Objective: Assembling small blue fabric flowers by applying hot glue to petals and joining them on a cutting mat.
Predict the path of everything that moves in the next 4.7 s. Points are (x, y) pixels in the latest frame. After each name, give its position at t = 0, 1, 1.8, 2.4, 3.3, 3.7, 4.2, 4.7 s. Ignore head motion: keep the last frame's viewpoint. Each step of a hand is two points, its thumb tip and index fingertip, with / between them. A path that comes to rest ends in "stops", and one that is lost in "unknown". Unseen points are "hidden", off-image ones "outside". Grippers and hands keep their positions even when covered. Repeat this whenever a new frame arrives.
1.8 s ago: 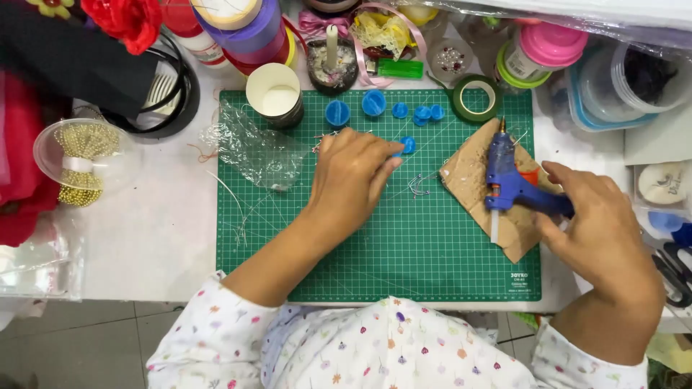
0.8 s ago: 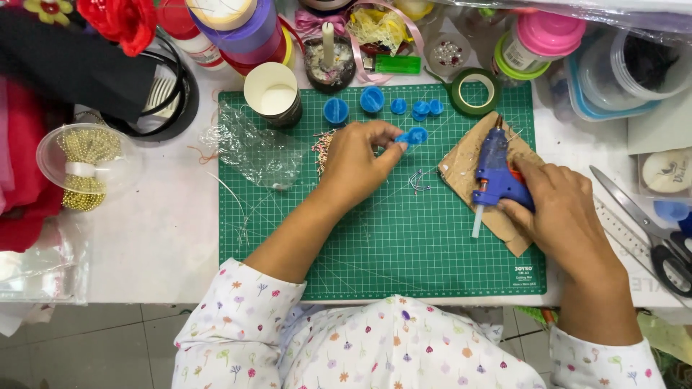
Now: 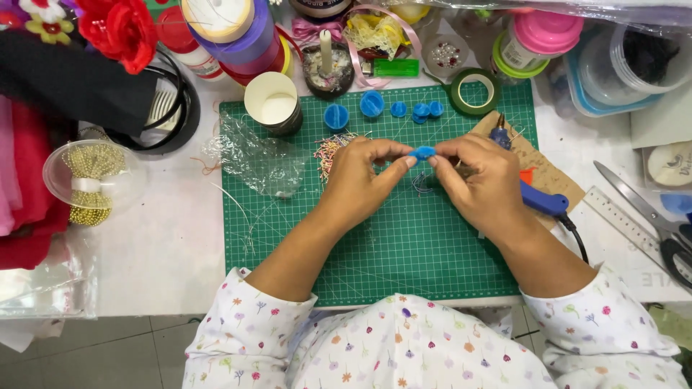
blue hot glue gun: (526, 191) (526, 191) (511, 179) (489, 196) (492, 192) stops
blue fabric flower piece: (423, 153) (408, 156) (405, 144) (408, 140) (415, 145) stops
left hand: (412, 162)/(415, 152) (403, 159)/(406, 152) (399, 144)/(400, 137) (399, 145)/(404, 133) (409, 149)/(412, 140) stops
right hand: (433, 156)/(429, 153) (453, 134)/(451, 131) (528, 207)/(527, 170) (481, 217)/(492, 200) (483, 211)/(490, 204) (484, 212)/(497, 195) (484, 210)/(494, 197) (484, 211)/(493, 202)

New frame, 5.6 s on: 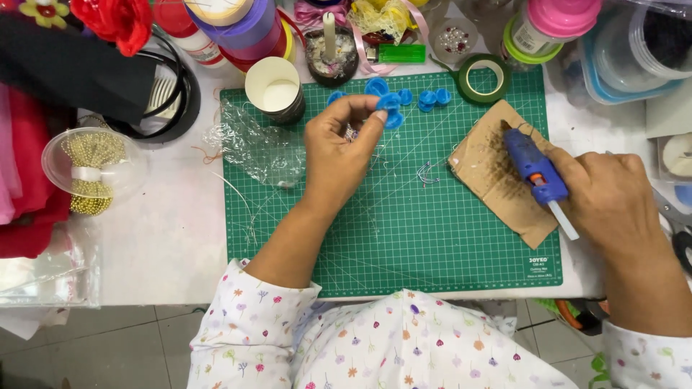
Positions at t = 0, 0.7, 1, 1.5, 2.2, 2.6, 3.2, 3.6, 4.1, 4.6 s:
blue hot glue gun: (534, 168) (543, 183) stops
blue fabric flower piece: (389, 108) (372, 100) (375, 102) (392, 114) (417, 129) (420, 131) (423, 134) (421, 136) stops
small blue fabric petal: (405, 97) (405, 97) (400, 101) (426, 130) (442, 129) (438, 131) hidden hidden hidden hidden
left hand: (382, 113)/(383, 108) (364, 103)/(366, 95) (367, 106)/(369, 97) (385, 120)/(388, 113) (409, 134)/(414, 120) (411, 137)/(419, 124) (414, 140)/(426, 123) (413, 142)/(427, 124) (417, 143)/(425, 127) (418, 142)/(424, 129)
right hand: (557, 170)/(550, 152) (420, 91)/(415, 89) (405, 104)/(410, 91) (436, 137)/(430, 125) (443, 134)/(447, 123) (442, 132)/(444, 126) (438, 136)/(439, 129) (437, 136)/(436, 132) stops

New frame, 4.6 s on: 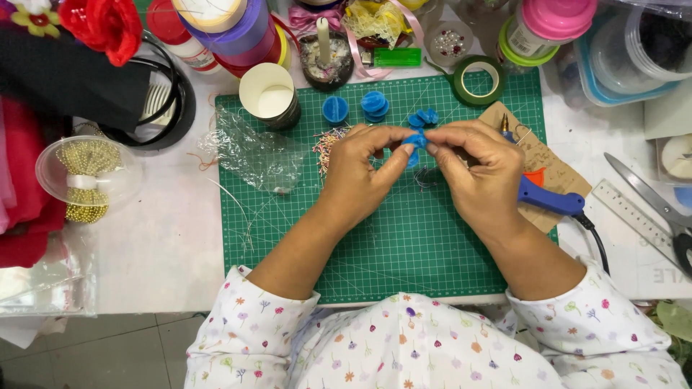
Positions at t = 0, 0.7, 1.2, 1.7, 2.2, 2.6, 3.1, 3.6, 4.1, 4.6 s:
blue fabric flower piece: (414, 144) (415, 145) (412, 146) (413, 148) (407, 132) (413, 132) (425, 132) (421, 136) stops
left hand: (412, 147)/(418, 134) (412, 149)/(417, 137) (412, 150)/(414, 138) (413, 151)/(415, 140) (402, 136)/(403, 127) (407, 135)/(402, 128) (403, 133)/(416, 120) (416, 138)/(419, 124) (418, 139)/(419, 129) (404, 129)/(415, 123)
right hand: (430, 139)/(427, 133) (429, 142)/(428, 137) (424, 142)/(427, 131) (423, 143)/(426, 132) (427, 137)/(431, 119) (416, 149)/(421, 140) (436, 139)/(445, 135) (431, 139)/(435, 133) (427, 140)/(424, 136) (432, 138)/(435, 126)

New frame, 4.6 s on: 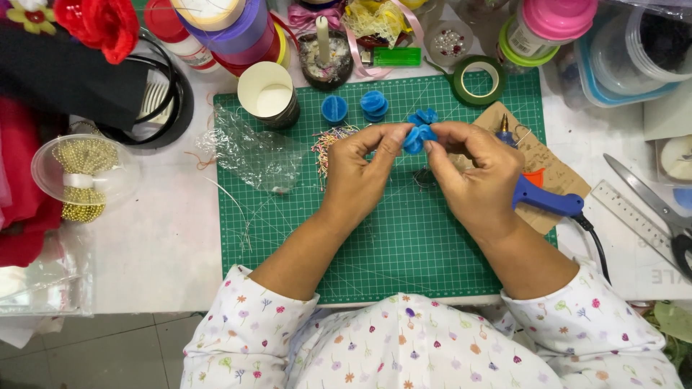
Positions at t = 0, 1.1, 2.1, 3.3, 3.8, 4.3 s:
blue hot glue gun: (526, 191) (508, 177) (499, 192) stops
left hand: (404, 129)/(415, 123) (397, 137)/(398, 130) (405, 142)/(407, 140) (411, 147)/(411, 144) stops
right hand: (431, 138)/(435, 126) (538, 211)/(542, 163) (486, 206)/(492, 200) (483, 204)/(488, 208) (483, 201)/(488, 210) (483, 207)/(489, 208)

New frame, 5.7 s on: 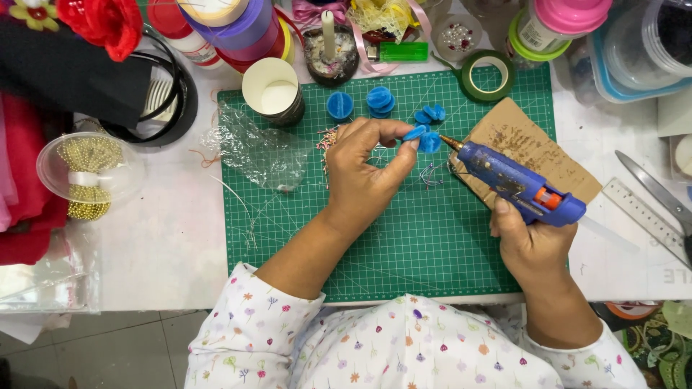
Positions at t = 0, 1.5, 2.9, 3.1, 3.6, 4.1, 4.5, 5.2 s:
blue hot glue gun: (511, 183) (539, 175) stops
blue fabric flower piece: (422, 138) (402, 121) (431, 135) (430, 135) (428, 134) (432, 136) stops
left hand: (413, 141)/(411, 136) (392, 123)/(385, 116) (423, 145)/(421, 134) (424, 145)/(424, 137) (423, 143)/(425, 132) (422, 141)/(430, 130) stops
right hand: (501, 197)/(500, 224) (536, 172)/(546, 160) (436, 138)/(447, 135) (439, 137)/(444, 135) (438, 139)/(439, 134) stops

